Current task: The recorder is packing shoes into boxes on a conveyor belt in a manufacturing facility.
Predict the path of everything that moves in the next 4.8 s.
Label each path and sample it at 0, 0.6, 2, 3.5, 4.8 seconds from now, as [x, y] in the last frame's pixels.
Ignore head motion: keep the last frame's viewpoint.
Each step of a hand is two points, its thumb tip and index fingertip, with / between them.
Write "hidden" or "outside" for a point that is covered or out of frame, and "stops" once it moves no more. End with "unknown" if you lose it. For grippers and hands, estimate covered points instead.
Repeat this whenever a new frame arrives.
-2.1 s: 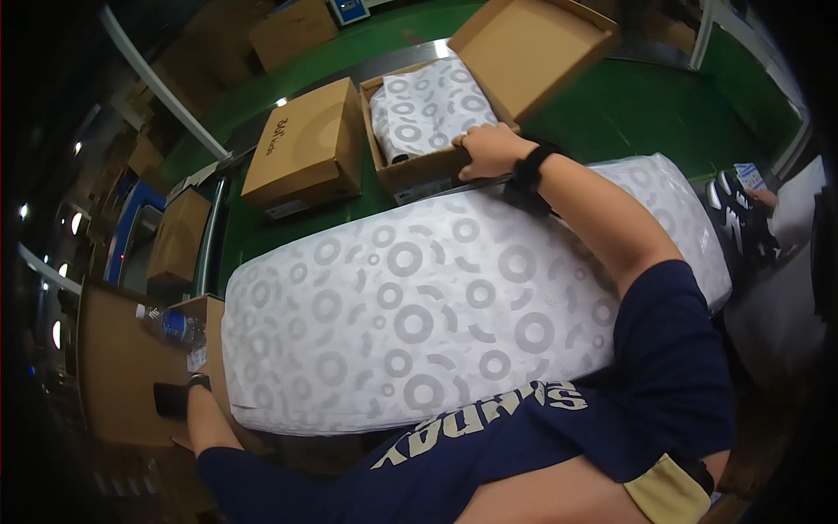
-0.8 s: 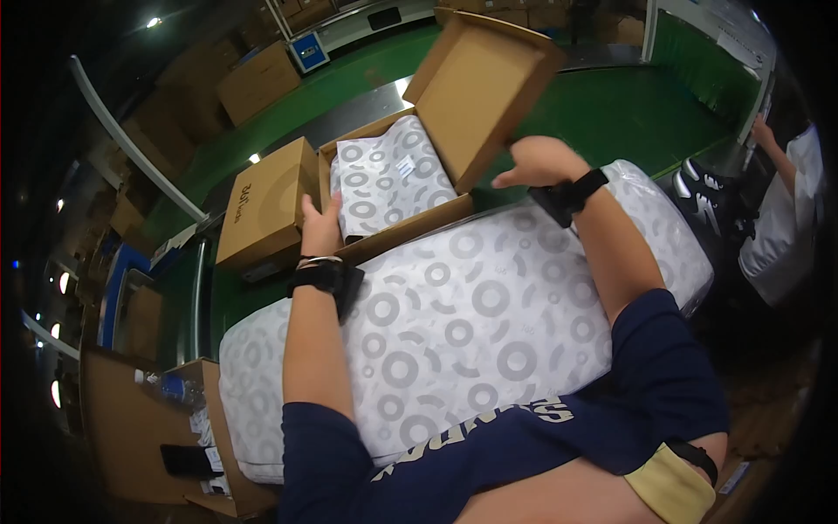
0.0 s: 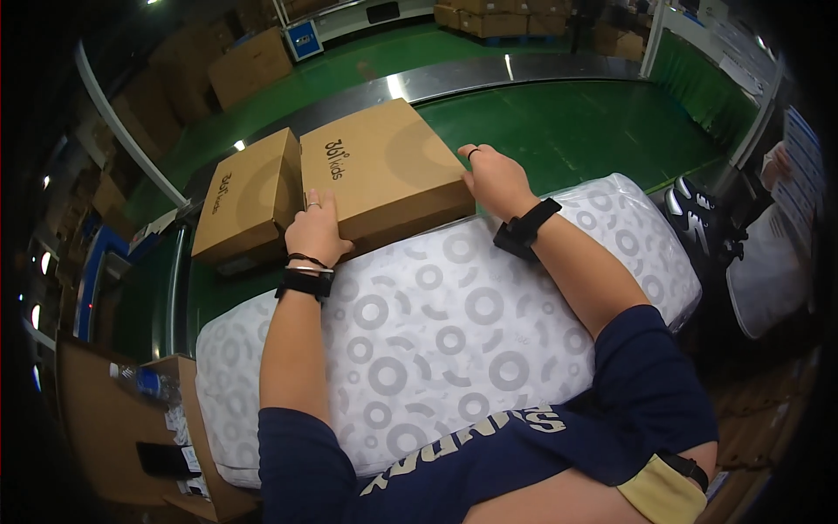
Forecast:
left hand: [345, 249]/[327, 192] [363, 172]/[351, 163] [346, 297]/[348, 223] [510, 325]/[449, 259] [538, 341]/[448, 267]
right hand: [464, 177]/[463, 155] [448, 188]/[453, 185] [484, 247]/[495, 193] [533, 313]/[561, 397] [495, 399]/[559, 376]

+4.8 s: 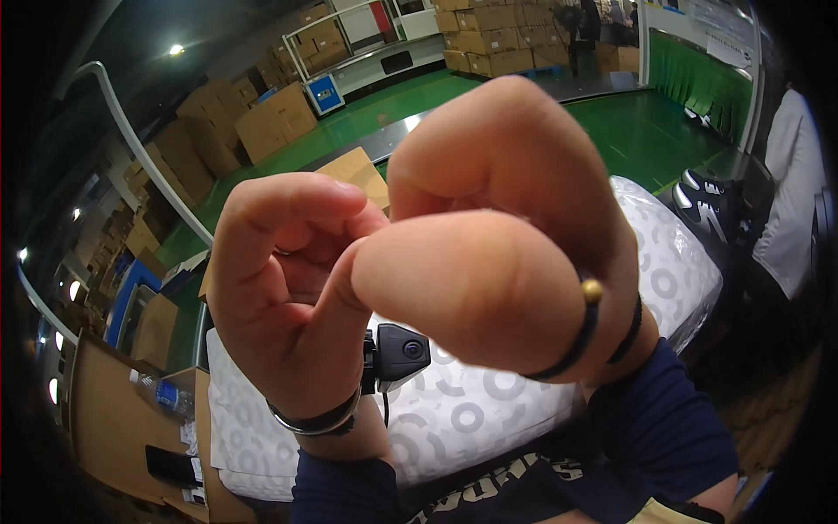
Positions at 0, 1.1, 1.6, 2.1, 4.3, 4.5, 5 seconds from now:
left hand: [398, 241]/[323, 186] [384, 241]/[322, 175] [378, 267]/[334, 151] [368, 264]/[328, 156] [355, 248]/[354, 130] [336, 250]/[358, 134] [339, 227]/[337, 137]
right hand: [357, 293]/[383, 243] [373, 267]/[406, 201] [379, 268]/[357, 255] [391, 250]/[411, 252] [404, 255]/[392, 227] [404, 226]/[394, 195] [394, 254]/[361, 234]

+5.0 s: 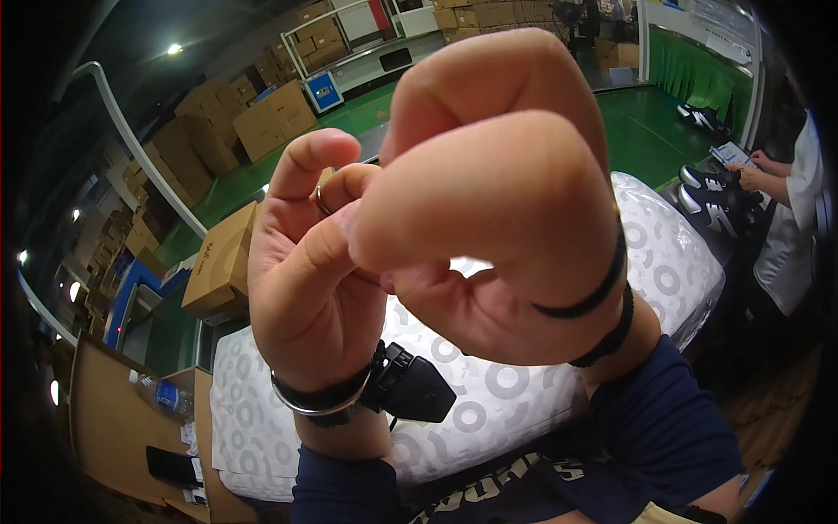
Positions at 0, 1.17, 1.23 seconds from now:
left hand: [331, 220]/[330, 128] [338, 226]/[340, 139] [343, 224]/[347, 134]
right hand: [388, 247]/[352, 226] [365, 227]/[371, 218] [369, 233]/[372, 217]

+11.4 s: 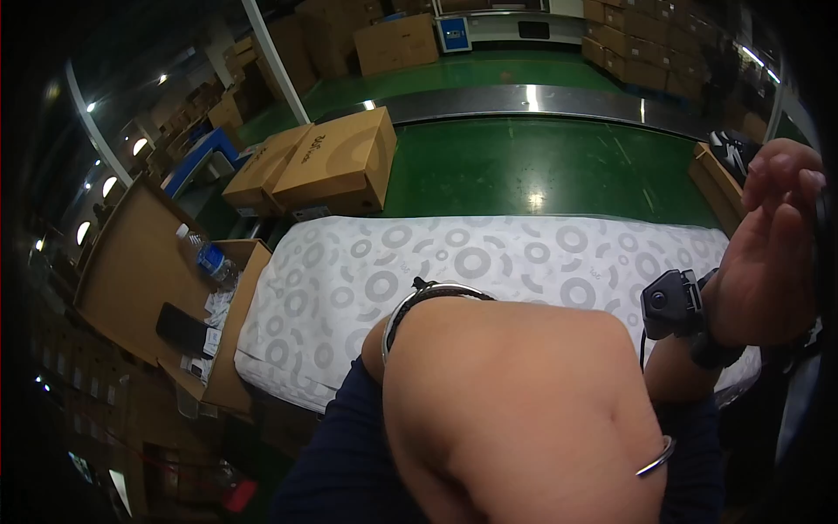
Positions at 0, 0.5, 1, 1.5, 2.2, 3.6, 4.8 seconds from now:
brown cardboard shoebox: [715, 183] [715, 183] [715, 183] [715, 183] [715, 183] [715, 183] [735, 177]
left hand: [449, 438]/[422, 434] [372, 479]/[357, 463] [369, 518]/[367, 494] outside/[401, 519] outside/[304, 473] outside/[345, 486] [565, 210]/[571, 218]

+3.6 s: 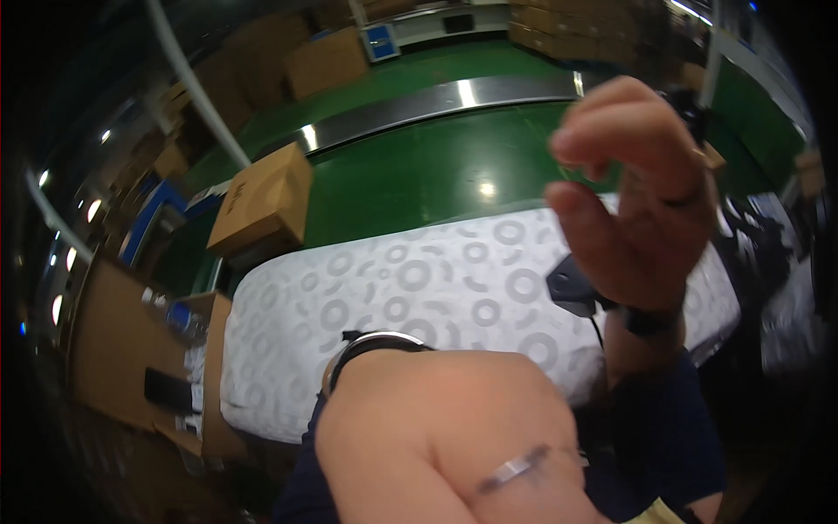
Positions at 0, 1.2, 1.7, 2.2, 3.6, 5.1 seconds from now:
brown cardboard shoebox: [712, 159] [653, 135] [577, 136] stops
black and white sneaker: hidden [628, 100] [546, 98] [490, 141] [471, 383] hidden
black and white sneaker: hidden [657, 99] [595, 96] hidden hidden [674, 186]
patterned white wrapping paper sheet: [445, 295] [445, 295] [445, 295] [445, 295] [470, 208] [550, 298]
left hand: outside [492, 206]/[499, 213] [518, 211]/[517, 217] [435, 48]/[429, 43] [436, 341]/[420, 165] [503, 303]/[520, 255]
right hand: [546, 185]/[549, 134] [632, 141]/[662, 165] [556, 96]/[553, 89] outside [507, 106]/[498, 109] [685, 226]/[684, 204]

